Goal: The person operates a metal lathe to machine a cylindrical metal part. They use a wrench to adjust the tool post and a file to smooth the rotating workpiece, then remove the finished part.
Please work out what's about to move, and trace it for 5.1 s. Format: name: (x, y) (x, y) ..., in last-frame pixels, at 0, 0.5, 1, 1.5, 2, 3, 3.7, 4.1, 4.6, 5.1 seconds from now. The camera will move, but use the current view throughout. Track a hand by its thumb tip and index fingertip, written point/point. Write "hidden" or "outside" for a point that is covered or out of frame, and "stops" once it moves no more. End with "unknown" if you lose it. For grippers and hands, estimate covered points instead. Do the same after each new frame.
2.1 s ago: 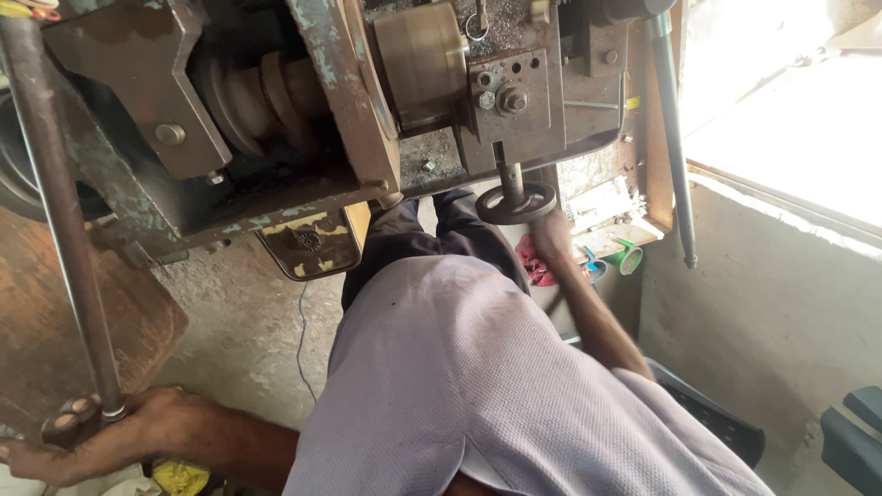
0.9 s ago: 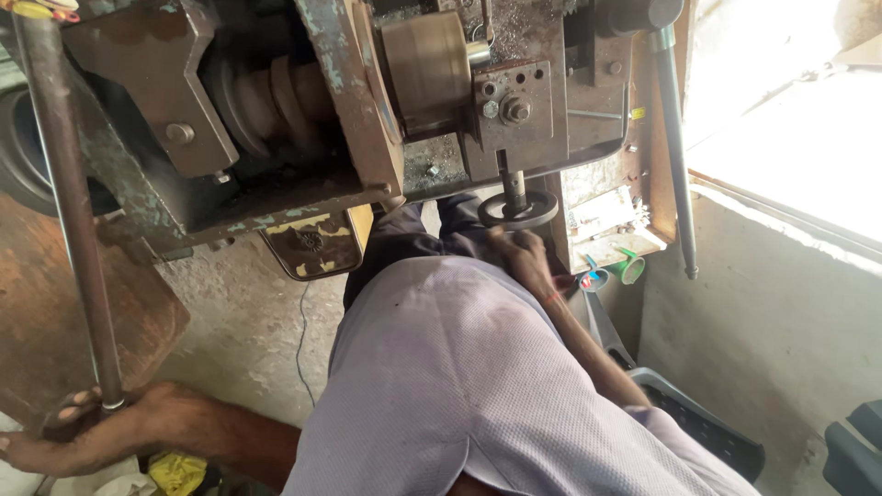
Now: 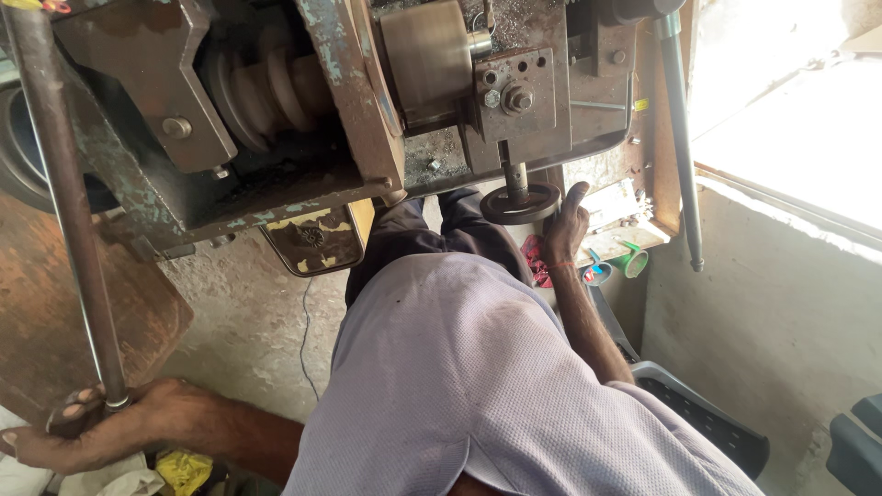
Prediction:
long steel lever: (73, 209) (74, 212) (76, 208) (75, 215) (104, 217) (113, 213) (105, 212) (71, 223) (77, 218) (78, 220)
left hand: (34, 446)/(5, 431) (37, 449)/(18, 427) (40, 449)/(19, 417) (24, 453)/(34, 419) (82, 430)/(116, 419) (101, 426)/(99, 403) (118, 403)/(74, 410) (13, 454)/(56, 427) (14, 447)/(26, 418) (24, 448)/(24, 418)
right hand: (587, 186)/(542, 200) (495, 217)/(498, 231) (487, 226)/(493, 234) (482, 233)/(485, 229) (469, 226)/(474, 231) (482, 216)/(487, 217) (469, 223)/(479, 220) (485, 228)/(484, 230) (488, 235)/(487, 232) (484, 224)/(487, 218)

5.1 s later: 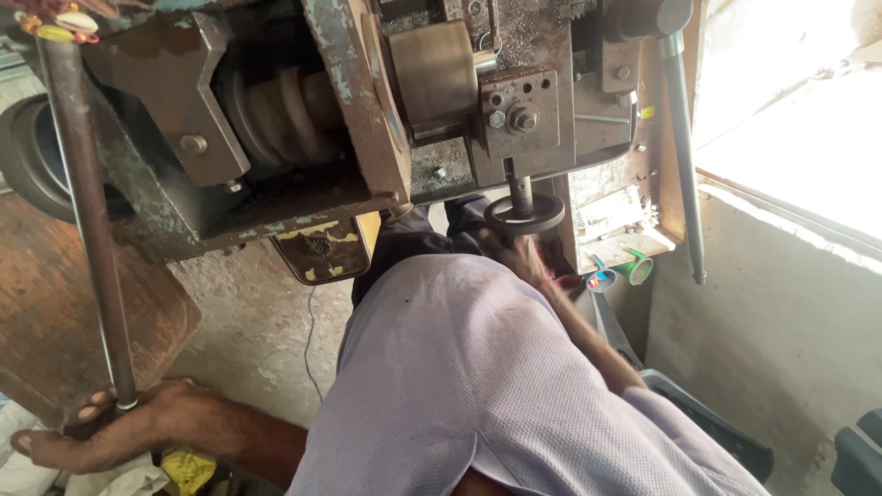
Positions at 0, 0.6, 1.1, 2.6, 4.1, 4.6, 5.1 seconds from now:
left hand: (38, 445)/(38, 416) (37, 443)/(53, 415) (34, 443)/(66, 419) (59, 437)/(77, 408) (38, 443)/(75, 420) (35, 438)/(82, 424) (64, 441)/(77, 414)
right hand: (490, 230)/(493, 225) (574, 210)/(534, 227) (592, 198)/(550, 224) (534, 228)/(533, 199) (582, 193)/(547, 199) (531, 212)/(524, 211) (521, 219)/(521, 212)

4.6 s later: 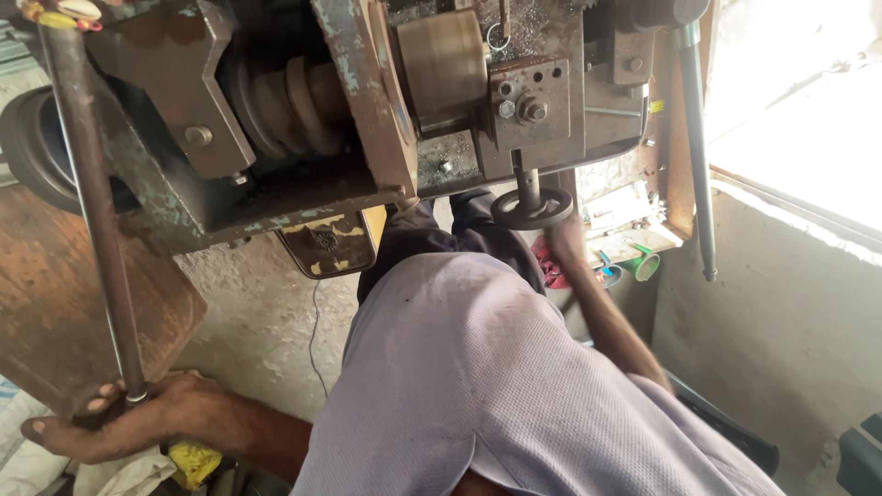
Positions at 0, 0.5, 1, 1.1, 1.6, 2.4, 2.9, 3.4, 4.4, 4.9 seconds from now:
left hand: (41, 428)/(87, 414) (69, 431)/(82, 405) (42, 437)/(23, 420) (43, 436)/(26, 417) (55, 430)/(36, 417) (55, 431)/(38, 409) (55, 435)/(55, 406) (44, 430)/(56, 407) (52, 429)/(29, 415) (55, 433)/(28, 424)
right hand: (537, 209)/(531, 208) (527, 216)/(527, 208) (504, 223)/(503, 216) (509, 231)/(505, 236) (594, 196)/(549, 214) (519, 221)/(511, 232) (506, 233)/(497, 226) (516, 232)/(513, 218) (593, 193)/(548, 208) (563, 207)/(537, 226)

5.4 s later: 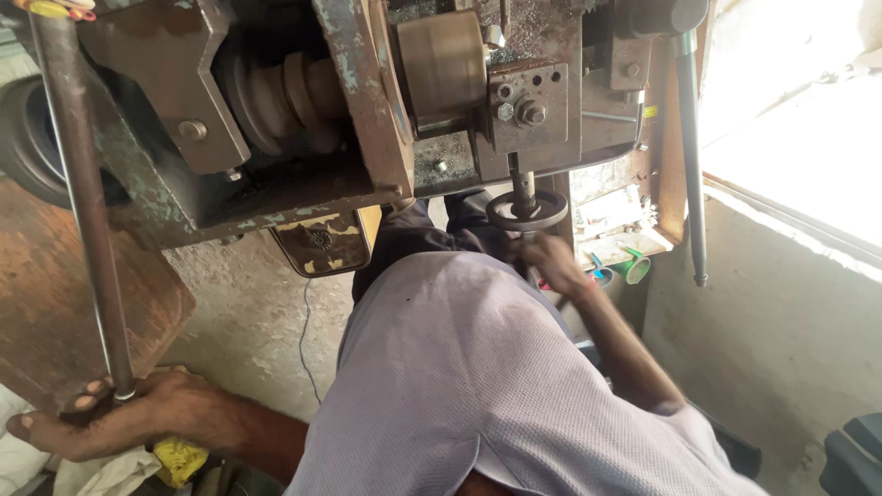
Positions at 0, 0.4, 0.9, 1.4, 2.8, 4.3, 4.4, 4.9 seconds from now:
left hand: (39, 431)/(26, 412) (29, 432)/(67, 415) (41, 432)/(8, 420) (36, 429)/(21, 411) (50, 427)/(33, 408) (47, 427)/(16, 416) stops
right hand: (519, 241)/(511, 248) (508, 222)/(504, 216) (500, 232)/(499, 236) (589, 199)/(546, 213) (512, 213)/(508, 211) (593, 190)/(548, 202) (587, 192)/(549, 208) (544, 218)/(533, 220)

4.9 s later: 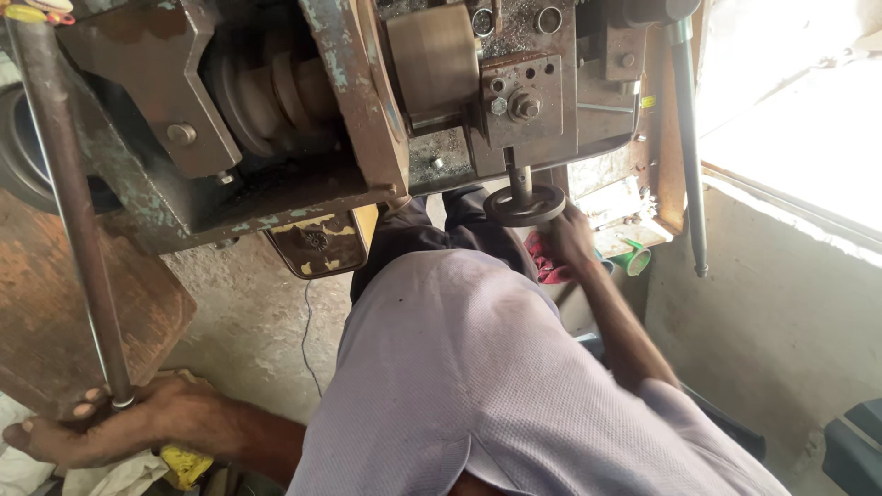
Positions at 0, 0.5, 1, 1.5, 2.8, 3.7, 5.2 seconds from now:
left hand: (41, 433)/(15, 424) (55, 437)/(51, 424) (38, 438)/(5, 425) (40, 433)/(60, 413) (62, 435)/(72, 407) (34, 444)/(71, 420) (64, 438)/(51, 415)
right hand: (541, 213)/(530, 214) (521, 216)/(511, 204) (496, 229)/(497, 224) (587, 190)/(541, 203) (502, 212)/(506, 210) (549, 203)/(529, 220) (495, 217)/(498, 210)

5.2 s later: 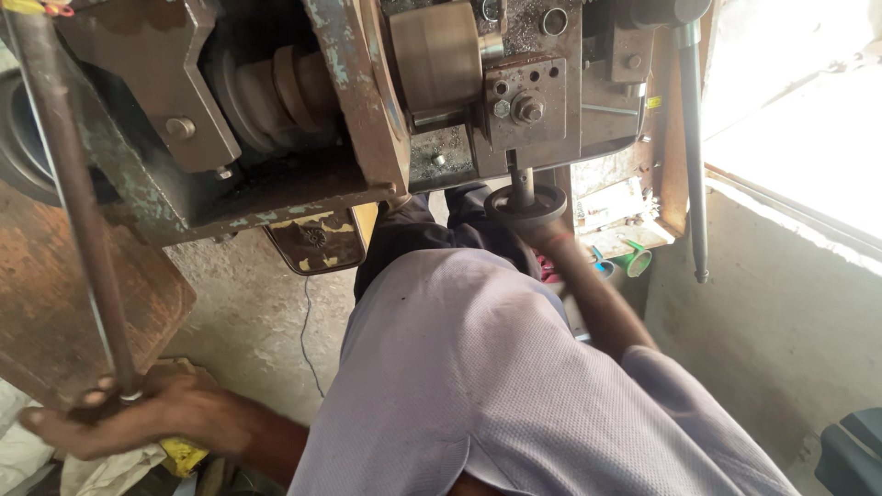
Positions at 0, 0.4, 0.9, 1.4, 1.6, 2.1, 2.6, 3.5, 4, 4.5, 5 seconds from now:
left hand: (63, 429)/(51, 406) (29, 430)/(18, 416) (34, 431)/(4, 424) (43, 428)/(8, 418) (43, 427)/(7, 421) (44, 430)/(30, 405) (47, 424)/(24, 407) (30, 431)/(70, 409) (34, 430)/(73, 407) (46, 420)/(61, 402) (42, 426)/(73, 406)
right hand: (499, 218)/(502, 211) (510, 230)/(507, 221) (546, 212)/(526, 225) (592, 192)/(547, 205) (593, 189)/(548, 201) (522, 216)/(519, 226) (507, 237)/(505, 237) (517, 222)/(508, 231) (587, 191)/(543, 204) (556, 212)/(552, 207) (539, 224)/(528, 226)

